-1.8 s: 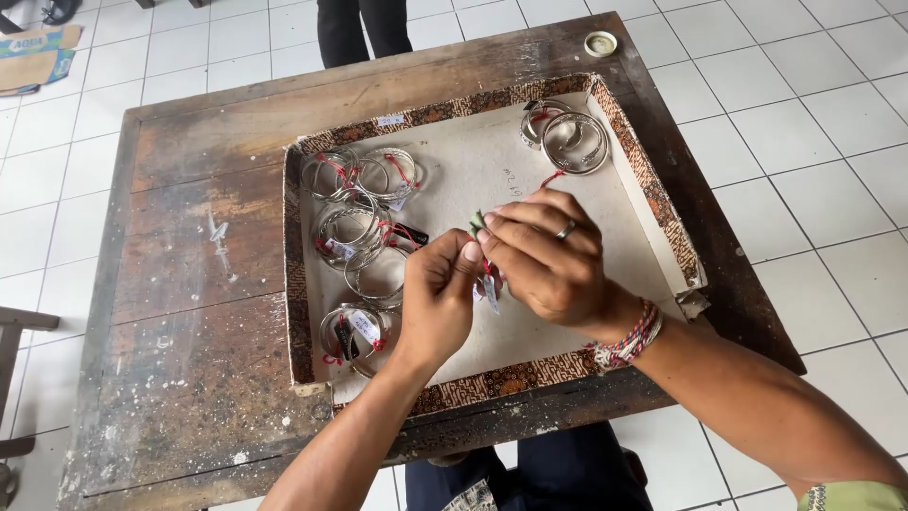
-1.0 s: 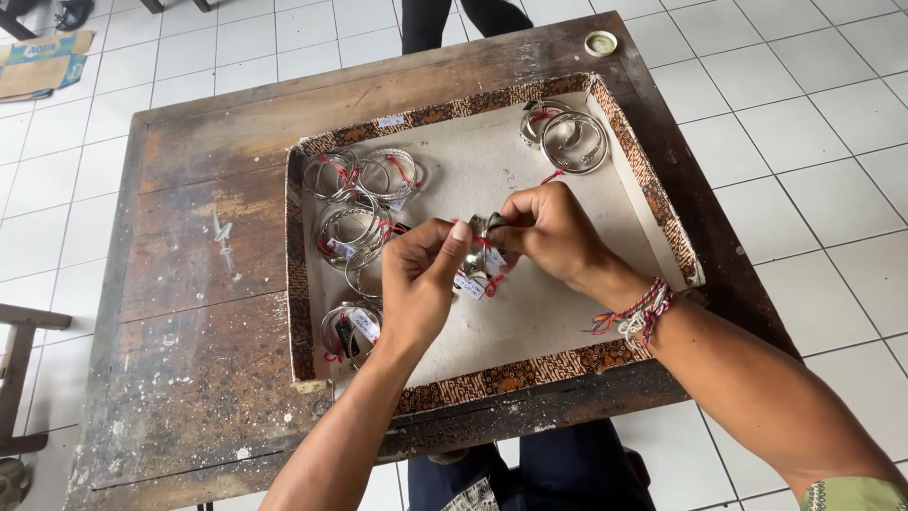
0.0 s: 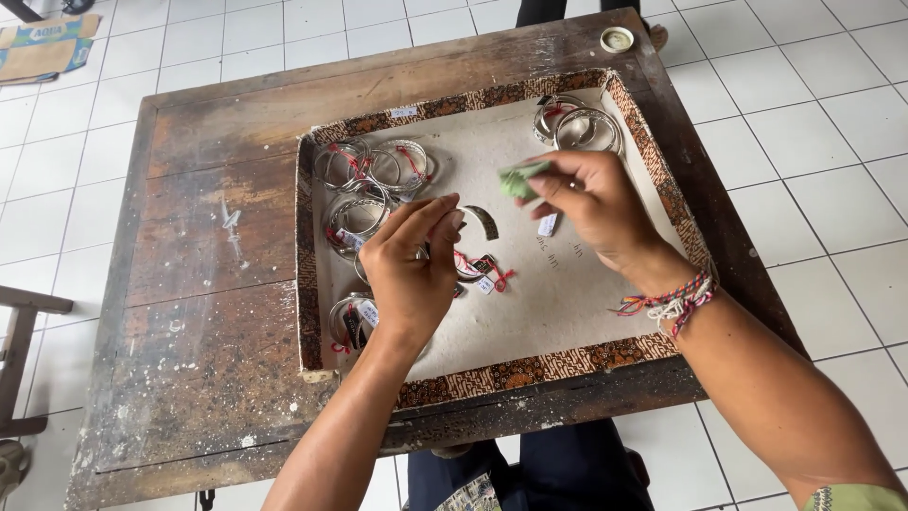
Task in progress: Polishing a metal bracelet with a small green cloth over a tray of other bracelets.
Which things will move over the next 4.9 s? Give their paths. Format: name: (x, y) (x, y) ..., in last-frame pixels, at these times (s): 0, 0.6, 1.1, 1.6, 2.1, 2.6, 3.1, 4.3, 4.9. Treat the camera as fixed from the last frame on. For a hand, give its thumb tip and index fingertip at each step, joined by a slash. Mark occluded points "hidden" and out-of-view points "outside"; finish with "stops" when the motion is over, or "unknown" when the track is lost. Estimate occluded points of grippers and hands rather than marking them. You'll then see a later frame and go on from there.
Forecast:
small green cloth: (521, 180) (485, 220) (509, 205) (512, 177) (521, 192) (497, 214) (489, 212) (490, 216) (501, 199)
wide silver cuff bracelet: (475, 224) (458, 229) (495, 233) (481, 222) (477, 223) (478, 231) (490, 237) (499, 245) (518, 230)
left hand: (452, 209)/(457, 199) (456, 211)/(457, 216) (489, 226)/(496, 224) (480, 220)/(484, 246) (474, 213)/(478, 241) (474, 214)/(481, 244) (490, 221)/(500, 244) (503, 238)/(506, 269) (517, 254)/(522, 269)
right hand: (527, 175)/(512, 173) (493, 231)/(468, 205) (508, 205)/(508, 198) (539, 165)/(534, 163) (537, 172)/(521, 167) (524, 227)/(484, 196) (501, 219)/(494, 211) (512, 213)/(500, 221) (519, 200)/(521, 201)

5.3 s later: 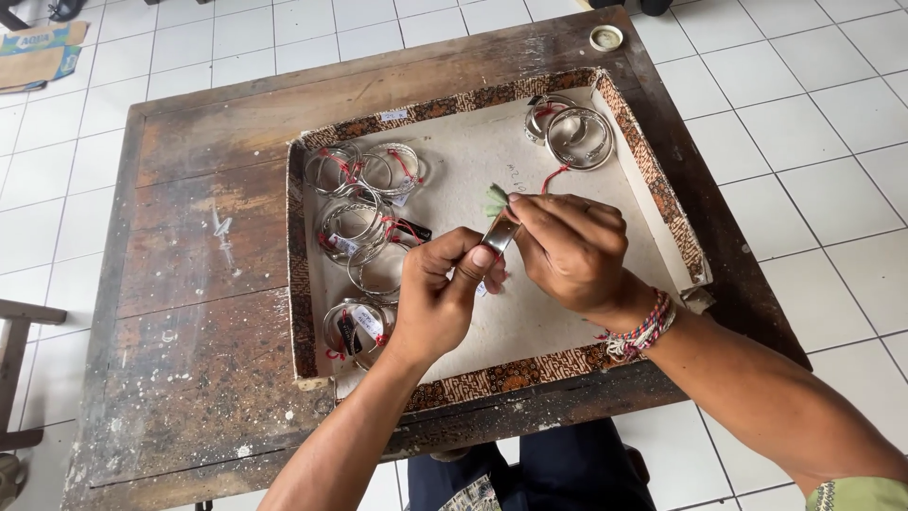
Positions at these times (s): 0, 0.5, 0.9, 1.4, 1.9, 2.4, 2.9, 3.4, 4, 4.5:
small green cloth: (497, 202) (498, 201) (501, 207) (497, 202) (490, 214) (483, 221) (487, 202) (486, 212) (488, 205) (504, 202)
wide silver cuff bracelet: (499, 234) (505, 237) (505, 238) (488, 222) (471, 231) (481, 242) (491, 225) (497, 226) (494, 230) (478, 232)
left hand: (493, 248)/(502, 271) (504, 249)/(508, 274) (502, 254)/(508, 278) (481, 225)/(497, 257) (464, 220)/(482, 252) (491, 223)/(495, 261) (497, 232)/(502, 266) (496, 238)/(503, 262) (489, 236)/(498, 262) (466, 238)/(470, 272)
right hand: (517, 204)/(503, 206) (515, 208)/(521, 207) (519, 207)/(514, 213) (503, 208)/(510, 200) (530, 217)/(496, 204) (502, 213)/(490, 227) (503, 208)/(509, 204) (496, 218)/(506, 207) (506, 210)/(510, 208) (511, 197)/(500, 190)

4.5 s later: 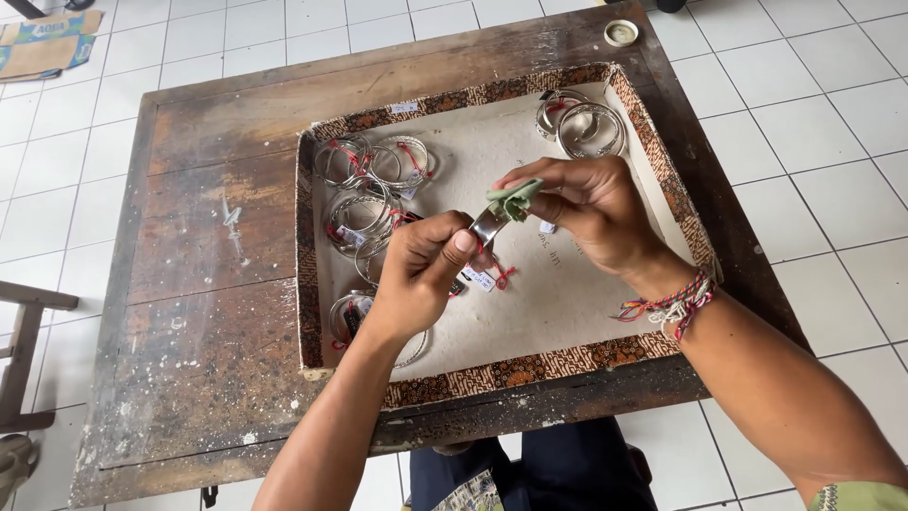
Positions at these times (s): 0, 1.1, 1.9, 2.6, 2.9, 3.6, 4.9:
small green cloth: (514, 197) (536, 260) (523, 283) (526, 281) (531, 268) (543, 261) (518, 261)
wide silver cuff bracelet: (487, 227) (500, 265) (502, 272) (494, 277) (500, 272) (503, 275) (491, 265)
left hand: (474, 233)/(477, 268) (505, 262)/(495, 290) (513, 271)/(499, 299) (494, 271)/(501, 296) (492, 263)/(499, 289) (488, 265)/(510, 279) (489, 249)/(501, 257)
right hand: (520, 193)/(509, 186) (533, 246)/(528, 232) (509, 282)/(532, 282) (512, 283)/(538, 280) (511, 276)/(536, 276) (531, 265)/(536, 270) (508, 262)/(508, 257)

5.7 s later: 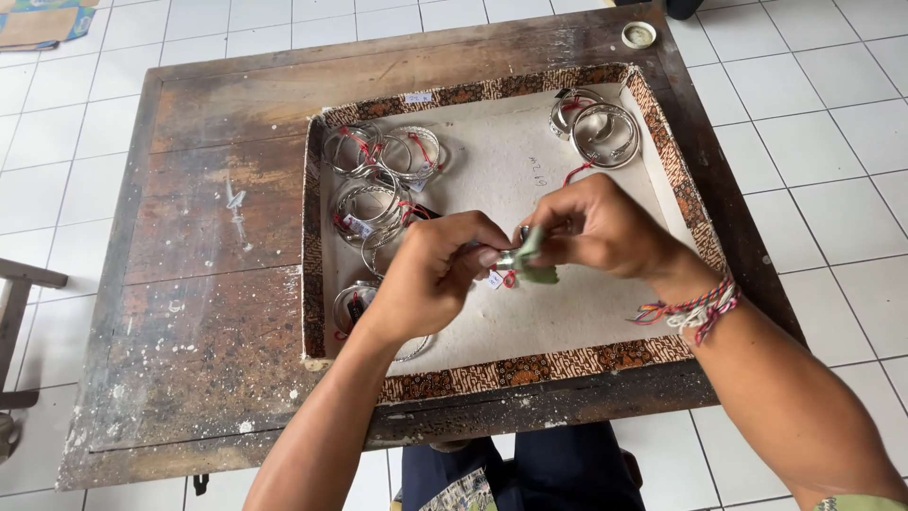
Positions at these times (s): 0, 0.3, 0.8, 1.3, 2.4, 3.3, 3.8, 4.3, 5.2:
small green cloth: (532, 257) (559, 245) (548, 246) (513, 265) (512, 266) (563, 257) (564, 270) (562, 283) (538, 268)
wide silver cuff bracelet: (506, 258) (513, 259) (516, 257) (486, 260) (490, 259) (510, 263) (509, 271) (511, 278) (510, 265)
left hand: (497, 249)/(508, 256) (492, 251)/(504, 259) (502, 249)/(506, 260) (501, 249)/(516, 261) (498, 250)/(507, 259) (486, 252)/(491, 259) (478, 254)/(484, 262) (487, 264)/(489, 270) (511, 253)/(515, 265)
right hand: (517, 267)/(526, 262) (545, 255)/(547, 252) (530, 257)/(539, 249) (505, 272)/(527, 255) (503, 272)/(517, 254) (559, 262)/(547, 257) (559, 277)/(545, 274) (561, 288)/(551, 284) (526, 281)/(540, 260)

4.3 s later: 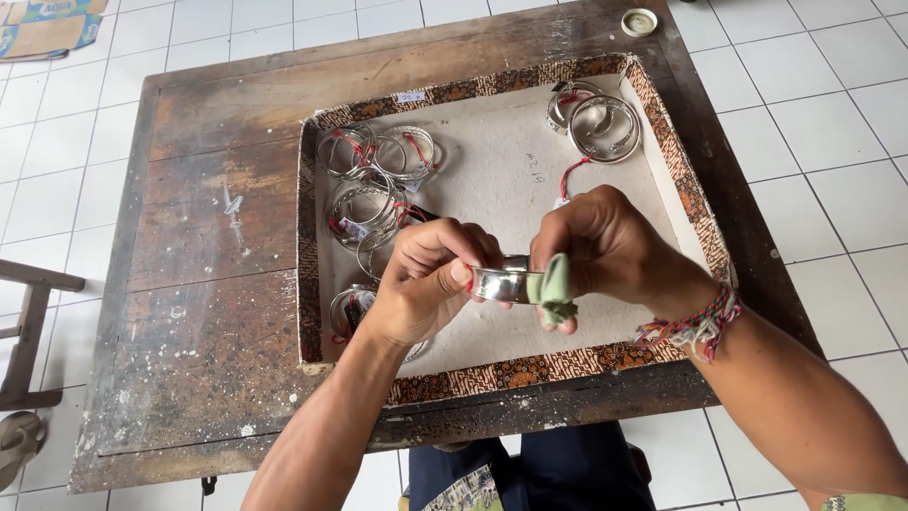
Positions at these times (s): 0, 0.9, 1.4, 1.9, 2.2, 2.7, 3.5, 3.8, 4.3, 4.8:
small green cloth: (555, 287) (532, 270) (518, 253) (511, 262) (526, 251) (509, 259) (515, 252) (513, 248) (519, 245) (525, 232)
wide silver cuff bracelet: (502, 282) (502, 268) (506, 232) (501, 236) (499, 239) (501, 240) (498, 238) (494, 239) (499, 239) (501, 235)
left hand: (477, 269)/(480, 274) (503, 256)/(507, 268) (502, 243)/(513, 247) (501, 250)/(500, 261) (499, 251)/(503, 258) (499, 248)/(503, 259) (495, 245)/(500, 260) (493, 242)/(500, 254) (492, 241)/(500, 255) (485, 238)/(496, 256)
right hand: (553, 293)/(544, 287) (520, 283)/(534, 262) (500, 251)/(500, 258) (499, 267)/(515, 260) (512, 251)/(520, 260) (495, 263)/(522, 256) (498, 256)/(517, 251) (497, 250)/(512, 244) (501, 251)/(509, 252) (504, 234)/(511, 241)

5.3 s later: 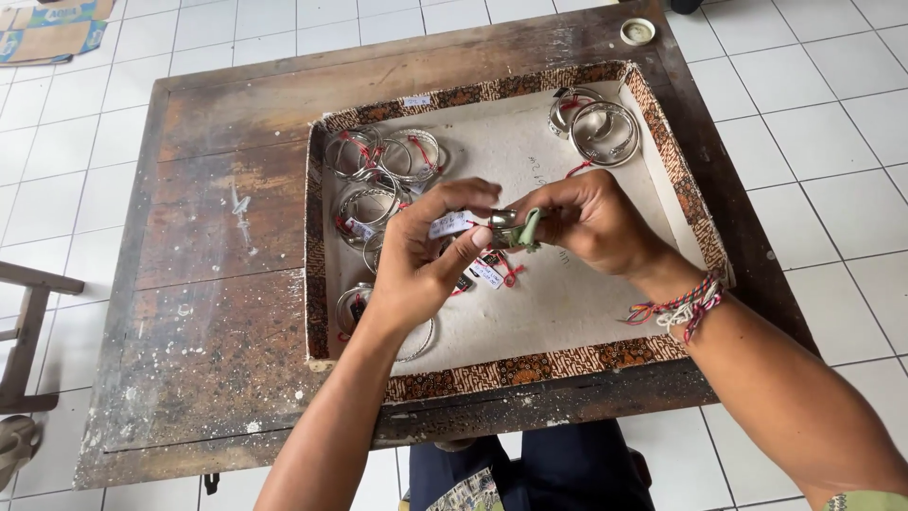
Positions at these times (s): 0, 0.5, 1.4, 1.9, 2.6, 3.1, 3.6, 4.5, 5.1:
small green cloth: (526, 230) (522, 222) (526, 237) (532, 251) (525, 245) (523, 244) (540, 239) (558, 229) (559, 230)
wide silver cuff bracelet: (499, 227) (481, 193) (498, 233) (508, 255) (506, 249) (503, 248) (510, 242) stops
left hand: (491, 229)/(495, 201) (500, 225)/(458, 170) (514, 256)/(516, 263) (521, 267)/(524, 258) (509, 262)/(513, 243) (503, 262)/(513, 247) (506, 251)/(512, 237) (505, 253)/(510, 242) (509, 258)/(516, 248)
right hand: (516, 231)/(515, 231) (512, 221)/(509, 217) (517, 237)/(507, 225) (519, 270)/(537, 253) (516, 249)/(530, 251) (509, 252)/(519, 246) (528, 254)/(537, 244) (547, 236)/(550, 230) (547, 234)/(552, 238)

